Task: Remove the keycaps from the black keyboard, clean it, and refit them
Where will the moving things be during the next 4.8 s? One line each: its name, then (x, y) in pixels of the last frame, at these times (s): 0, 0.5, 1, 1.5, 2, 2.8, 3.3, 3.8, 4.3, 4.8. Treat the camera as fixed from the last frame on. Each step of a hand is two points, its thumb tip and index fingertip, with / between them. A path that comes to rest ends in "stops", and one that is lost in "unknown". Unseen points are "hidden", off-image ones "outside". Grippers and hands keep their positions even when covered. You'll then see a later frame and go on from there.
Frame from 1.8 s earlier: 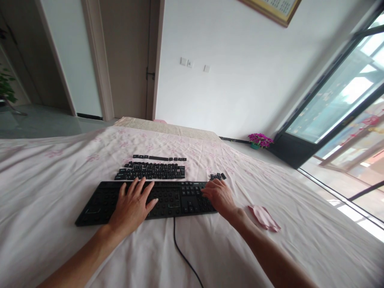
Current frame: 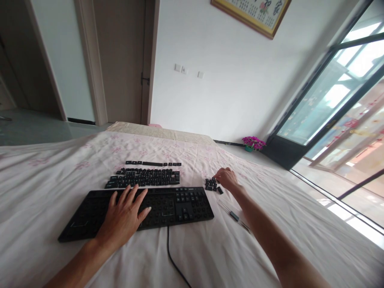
small black keycap: (214, 178) (213, 177) (214, 177) (203, 191) (201, 195) hidden hidden hidden hidden hidden
right hand: (218, 177)/(215, 178) (215, 177)/(214, 176) (215, 177)/(214, 177) (204, 192)/(203, 192) (202, 198)/(201, 198) (207, 206)/(199, 199) (220, 183)/(214, 181) (220, 181)/(219, 182) (221, 183)/(217, 181) (221, 182)/(217, 178)

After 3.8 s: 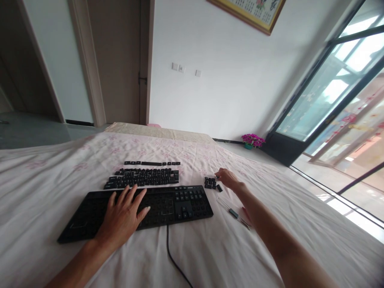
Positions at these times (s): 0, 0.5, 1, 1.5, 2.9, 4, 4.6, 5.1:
long black keycap: (218, 178) (218, 177) (218, 176) (220, 174) (208, 194) (206, 198) stops
right hand: (219, 179)/(218, 180) (220, 181)/(217, 179) (220, 180)/(216, 177) (220, 178)/(217, 174) (209, 196)/(205, 189) (207, 201)/(204, 199) stops

